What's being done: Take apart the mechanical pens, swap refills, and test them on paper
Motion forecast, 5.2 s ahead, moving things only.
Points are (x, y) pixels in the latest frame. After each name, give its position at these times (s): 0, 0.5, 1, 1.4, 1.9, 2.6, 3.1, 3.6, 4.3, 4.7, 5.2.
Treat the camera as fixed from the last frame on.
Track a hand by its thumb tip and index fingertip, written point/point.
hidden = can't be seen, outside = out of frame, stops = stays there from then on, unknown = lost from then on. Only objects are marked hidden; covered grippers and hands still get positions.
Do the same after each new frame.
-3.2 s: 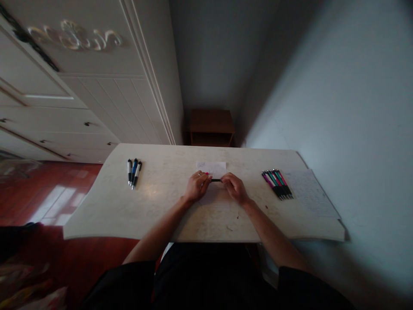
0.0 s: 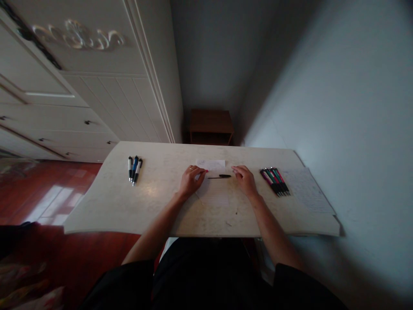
left hand: (205, 172)/(207, 173) (199, 171)/(202, 169) (209, 183)/(210, 182) (208, 182)/(209, 179) (202, 173)/(203, 171) (181, 184)/(184, 181) (199, 183)/(198, 180) (199, 183)/(200, 184) (200, 185)/(200, 181) stops
right hand: (237, 172)/(230, 168) (237, 170)/(233, 168) (227, 179)/(224, 180) (229, 178)/(226, 180) (232, 176)/(229, 179) (240, 183)/(236, 183) (234, 193)/(231, 192) (235, 196)/(231, 193) stops

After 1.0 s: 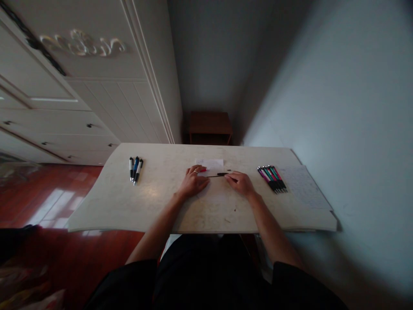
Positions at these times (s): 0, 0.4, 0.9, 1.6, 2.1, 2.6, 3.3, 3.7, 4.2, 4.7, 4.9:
left hand: (208, 181)/(209, 180) (207, 180)/(208, 178) (201, 171)/(202, 170) (181, 182)/(183, 180) (198, 181)/(198, 178) (199, 182)/(200, 183) (199, 183)/(200, 180) (202, 182)/(202, 181) (202, 182)/(201, 182) stops
right hand: (226, 177)/(223, 178) (227, 176)/(225, 178) (230, 174)/(228, 177) (238, 181)/(235, 181) (233, 191)/(230, 190) (233, 193)/(229, 191) stops

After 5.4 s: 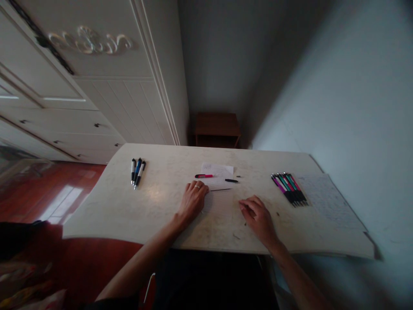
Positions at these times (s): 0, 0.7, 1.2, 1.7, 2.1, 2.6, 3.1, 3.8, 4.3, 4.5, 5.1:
thin ink refill: (219, 189) (221, 178) (223, 173) (221, 175) (220, 176) (222, 178) (223, 177) (232, 169) (233, 170) (232, 171) (228, 174)
left hand: (208, 190)/(209, 192) (210, 178)/(211, 180) (210, 176)/(210, 177) (210, 177)/(211, 175) (210, 177)/(210, 174) (210, 180)/(213, 179) (211, 181)/(214, 173) (207, 177)/(207, 176) (210, 175)/(207, 174) (211, 178)/(208, 176) (212, 179)/(210, 177)
right hand: (243, 206)/(238, 203) (231, 182)/(230, 177) (234, 174)/(233, 172) (231, 178)/(230, 175) (231, 180)/(230, 178) (230, 183)/(229, 182) (232, 178)/(230, 176) (240, 172)/(239, 169) (241, 172)/(240, 169) (240, 173)/(239, 170) (236, 175)/(235, 174)

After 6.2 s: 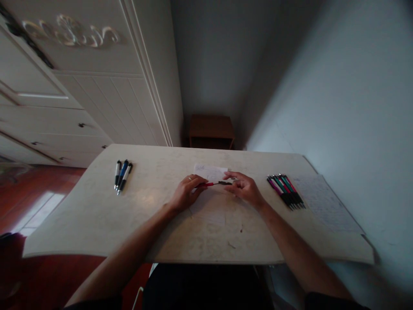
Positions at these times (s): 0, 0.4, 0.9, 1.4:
right hand: (225, 188)/(223, 174) (234, 180)/(234, 178) (230, 187)/(230, 189) (230, 182)/(230, 182)

